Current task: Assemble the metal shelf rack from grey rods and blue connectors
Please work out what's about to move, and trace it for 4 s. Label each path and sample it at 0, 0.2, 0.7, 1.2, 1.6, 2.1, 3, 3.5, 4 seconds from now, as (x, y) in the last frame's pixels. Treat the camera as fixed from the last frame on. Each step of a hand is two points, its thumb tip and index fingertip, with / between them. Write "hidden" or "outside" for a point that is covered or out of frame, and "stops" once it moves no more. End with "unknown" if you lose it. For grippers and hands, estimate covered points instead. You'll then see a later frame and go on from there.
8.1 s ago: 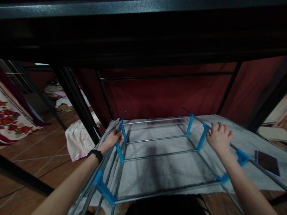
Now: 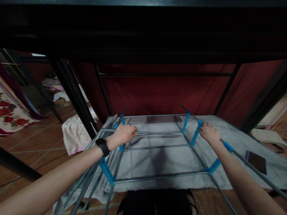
grey metal rod: (140, 133) (146, 134) (148, 137) (150, 140) (149, 134) (151, 131) (152, 129) (152, 130) (152, 127)
left hand: (136, 134)/(135, 133) (143, 134)/(141, 135) (149, 139)/(149, 138) (163, 137)/(161, 138) (163, 131)/(160, 132) (163, 129)/(161, 130) (162, 129)/(161, 129) stops
right hand: (200, 128)/(203, 126) (198, 129)/(197, 123) (185, 151)/(183, 144) (185, 145)/(182, 141) (185, 137)/(187, 130) (184, 134)/(185, 127) stops

